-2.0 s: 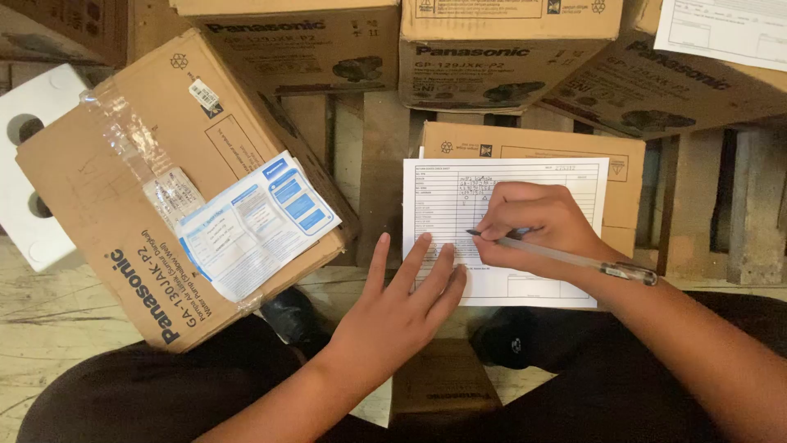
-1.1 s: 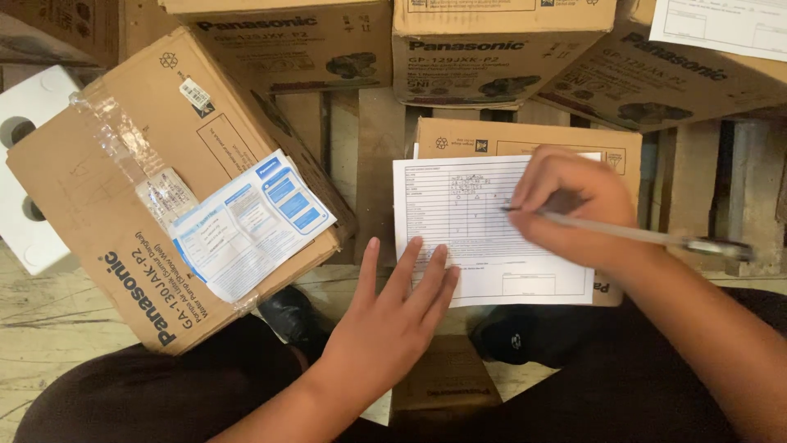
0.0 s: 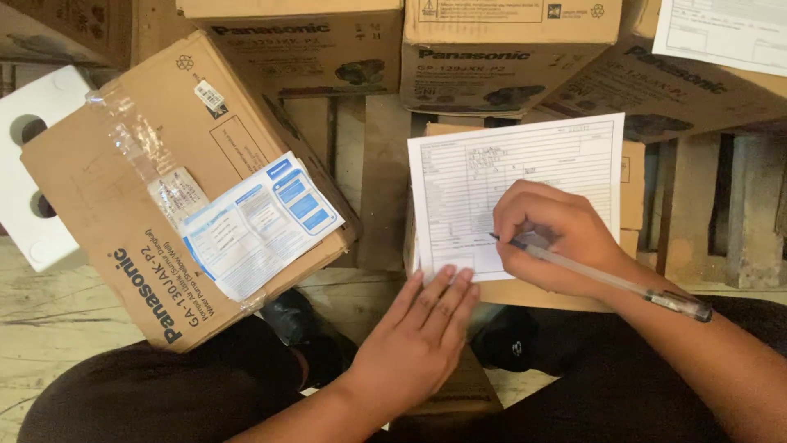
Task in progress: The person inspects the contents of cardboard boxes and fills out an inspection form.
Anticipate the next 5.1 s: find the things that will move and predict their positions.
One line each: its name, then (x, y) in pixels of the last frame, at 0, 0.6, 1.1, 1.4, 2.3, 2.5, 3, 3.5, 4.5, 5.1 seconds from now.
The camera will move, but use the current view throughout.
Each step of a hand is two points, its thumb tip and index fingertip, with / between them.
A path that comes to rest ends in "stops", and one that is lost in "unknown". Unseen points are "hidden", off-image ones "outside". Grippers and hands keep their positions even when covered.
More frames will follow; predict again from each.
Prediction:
clear ballpoint pen: (600, 276) (549, 278) (549, 277) (551, 279) (576, 289) (557, 277) (552, 270) (554, 268) (556, 271) (593, 270)
white inspection form with yellow back: (516, 199) (529, 213) (530, 214) (530, 214) (508, 214) stops
right hand: (500, 241)/(505, 244) (462, 264)/(483, 263) (462, 263)/(487, 263) (464, 264)/(488, 264) (480, 273)/(494, 276) (469, 265)/(487, 267) (469, 267)/(485, 268) (468, 265)/(486, 267) (471, 266)/(486, 266) (496, 263)/(516, 262)

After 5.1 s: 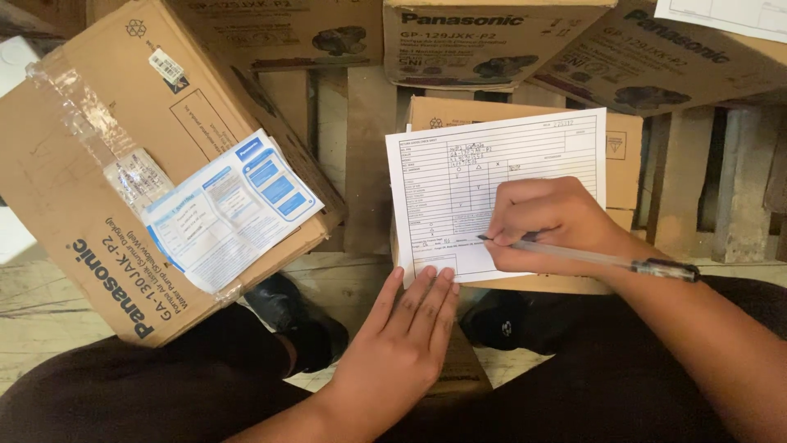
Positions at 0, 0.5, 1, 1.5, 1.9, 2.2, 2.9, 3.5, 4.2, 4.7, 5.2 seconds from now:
clear ballpoint pen: (588, 256) (556, 266) (556, 262) (560, 260) (558, 261) (560, 262) (573, 269) (576, 264) (579, 264) (579, 263) (620, 228)
white inspection form with yellow back: (497, 197) (480, 206) (481, 207) (481, 207) (481, 207) (481, 207) (469, 215) stops
left hand: (442, 327)/(457, 282) (433, 328)/(440, 292) (432, 326)/(440, 294) (431, 326)/(442, 292) (432, 326)/(442, 292) (431, 325)/(442, 292) (440, 328)/(429, 297) (442, 327)/(430, 295) (442, 328)/(429, 296) (441, 326)/(428, 297) (385, 255)/(355, 237)
right hand: (486, 250)/(507, 248) (466, 261)/(483, 259) (466, 255)/(485, 258) (468, 258)/(484, 260) (466, 260)/(487, 260) (468, 258)/(483, 259) (477, 262)/(502, 262) (483, 262)/(501, 266) (484, 256)/(510, 262) (482, 260)/(511, 263) (501, 240)/(536, 243)

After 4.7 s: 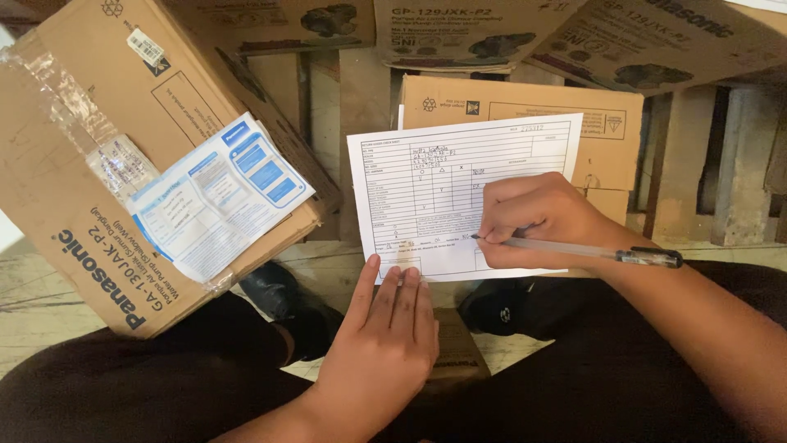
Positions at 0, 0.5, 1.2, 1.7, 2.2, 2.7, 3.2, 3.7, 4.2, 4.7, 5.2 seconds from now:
clear ballpoint pen: (577, 247) (619, 211) (627, 251) (598, 266) (597, 260) (596, 224) (588, 226) (586, 227) (623, 198) (550, 155) (466, 130)
white inspection form with yellow back: (465, 199) (459, 197) (433, 230) (431, 240) (419, 243) (422, 246) (425, 246) (424, 246) (423, 244) (411, 226) outside
left hand: (436, 314)/(423, 285) (378, 242)/(347, 225) (347, 257)/(312, 176) (410, 270)/(409, 250) (454, 313)/(466, 254) (458, 313)/(469, 253) (456, 310)/(468, 253) (456, 310)/(468, 251) (444, 295)/(472, 267) (312, 289)/(362, 238) outside
right hand: (477, 246)/(507, 249) (497, 226)/(533, 228) (521, 224)/(526, 230) (494, 251)/(498, 251) (484, 248)/(500, 247) (485, 209)/(513, 215) (488, 214)/(514, 219) (491, 205)/(517, 217) (505, 183)/(535, 190) (583, 131)/(555, 118) (511, 146)/(491, 128)

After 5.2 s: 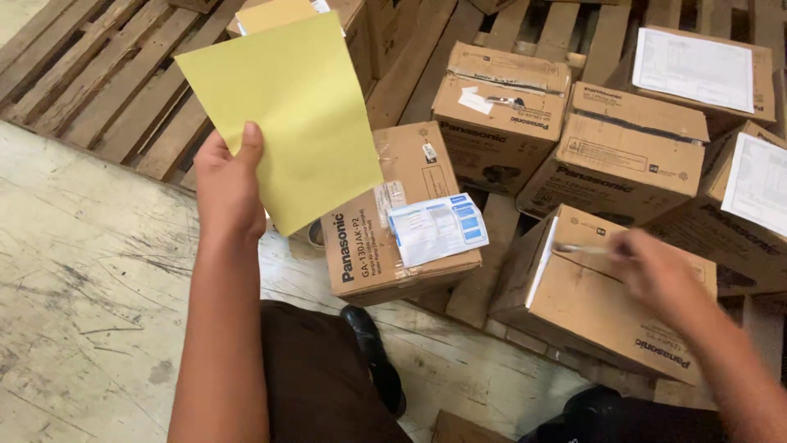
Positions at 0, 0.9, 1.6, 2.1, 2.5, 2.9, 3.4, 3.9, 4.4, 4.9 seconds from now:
clear ballpoint pen: (593, 250) hidden (437, 315) (499, 270) (480, 191) (453, 174) (490, 313) (411, 293) (422, 229) (431, 177)
white inspection form with yellow back: (285, 121) (365, 328) (329, 345) (333, 324) (304, 352) (269, 368) (268, 364) (277, 360) (283, 367) (283, 374)
blue and white warranty card: (438, 229) (568, 342) (528, 377) (564, 358) (513, 272) (482, 237) (607, 372) (480, 386) (381, 336) (464, 217)
taped Panasonic water pump carton: (400, 212) (400, 212) (396, 205) (413, 209) (397, 213) (398, 210) (400, 235) (399, 228) (396, 229) (401, 224)
left hand: (252, 124)/(258, 120) (423, 273)/(403, 282) (391, 321)/(394, 290) (391, 291)/(403, 258) (317, 284)/(321, 252) (273, 306)/(267, 282) (280, 297)/(273, 276) (287, 292)/(277, 264) (300, 292)/(303, 261) (304, 296)/(305, 266)
right hand: (623, 267)/(611, 252) (524, 269)/(507, 273) (467, 303)/(424, 271) (528, 264)/(530, 239) (481, 221)/(477, 212) (453, 200)/(450, 202) (527, 337)/(509, 334) (423, 323)/(387, 291) (403, 263)/(448, 222) (452, 187)/(418, 196)

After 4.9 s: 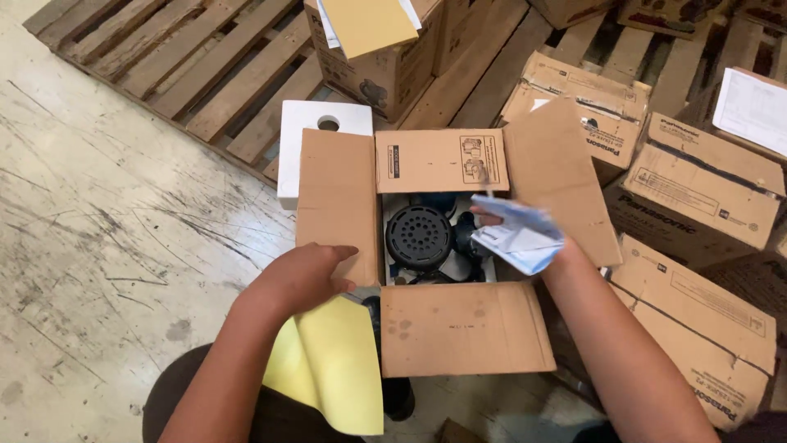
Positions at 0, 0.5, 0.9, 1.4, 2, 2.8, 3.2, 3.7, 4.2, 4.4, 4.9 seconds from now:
clear ballpoint pen: (488, 187) (536, 118) (529, 91) (523, 62) (536, 81) (527, 83) (526, 82) (526, 77) (523, 74) (521, 71) (523, 80)
white inspection form with yellow back: (322, 362) (336, 357) (357, 347) (418, 315) (478, 284) (473, 348) (467, 340) stops
blue and white warranty card: (519, 234) (540, 184) (525, 144) (499, 118) (499, 137) (494, 146) (491, 146) (497, 145) (495, 143) (495, 139) (492, 146)
taped Panasonic water pump carton: (448, 229) (444, 214) (448, 208) (446, 208) (448, 221) (442, 221) (445, 220) (447, 216) (442, 211) (440, 209) (444, 218)
white foam insert with two holes: (322, 128) (322, 128) (322, 128) (322, 128) (322, 128) (322, 128) (322, 128) (322, 142) (317, 138) (313, 141) (191, 100)
left hand: (349, 286)/(352, 255) (368, 283)/(371, 249) (399, 285)/(403, 246) (430, 286)/(432, 257) (456, 239)/(443, 235) (458, 299)/(504, 290) (454, 271)/(462, 222) (296, 169)/(261, 165) (302, 177)/(274, 184) (292, 180)/(280, 202) (169, 153)/(173, 181)
right hand: (511, 201)/(470, 205) (521, 145)/(523, 106) (518, 104)/(502, 99) (502, 64)/(502, 66) (516, 82)/(505, 83) (506, 88)/(496, 90) (503, 90)/(496, 91) (504, 81)/(491, 82) (501, 82)/(489, 83) (501, 78)/(487, 80) (504, 86)/(492, 88)

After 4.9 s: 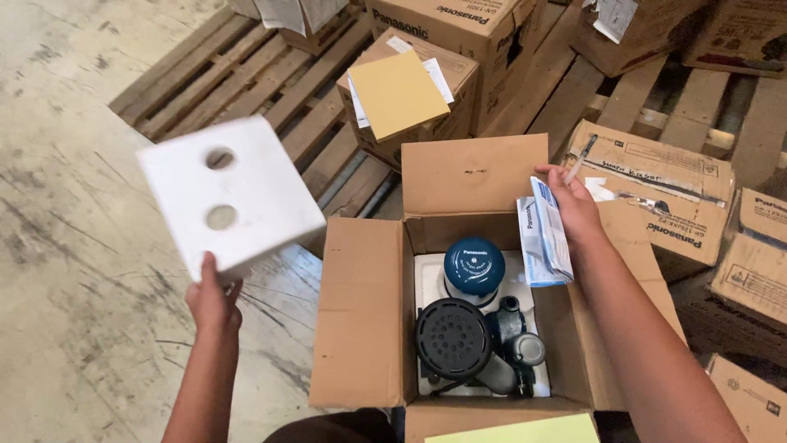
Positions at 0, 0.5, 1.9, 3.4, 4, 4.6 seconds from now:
clear ballpoint pen: (578, 162) (609, 163) (676, 216) (659, 236) (675, 282) outside
white inspection form with yellow back: (523, 433) (523, 433) (523, 433) (523, 433) outside outside
blue and white warranty card: (544, 234) (594, 237) (643, 276) (613, 289) (606, 344) outside
taped Panasonic water pump carton: (489, 310) (500, 404) (503, 323) (489, 323) (484, 330) (493, 349)
white foam insert with two holes: (230, 194) (485, 245) (519, 321) (492, 321) (487, 336) (487, 336)
left hand: (206, 250)/(212, 270) (378, 329)/(380, 308) (463, 384)/(432, 303) (449, 390)/(436, 329) outside/(474, 407) outside
right hand: (555, 170)/(541, 169) (581, 168)/(551, 165) (652, 233)/(632, 203) (629, 233)/(610, 223) (645, 274)/(602, 274) outside

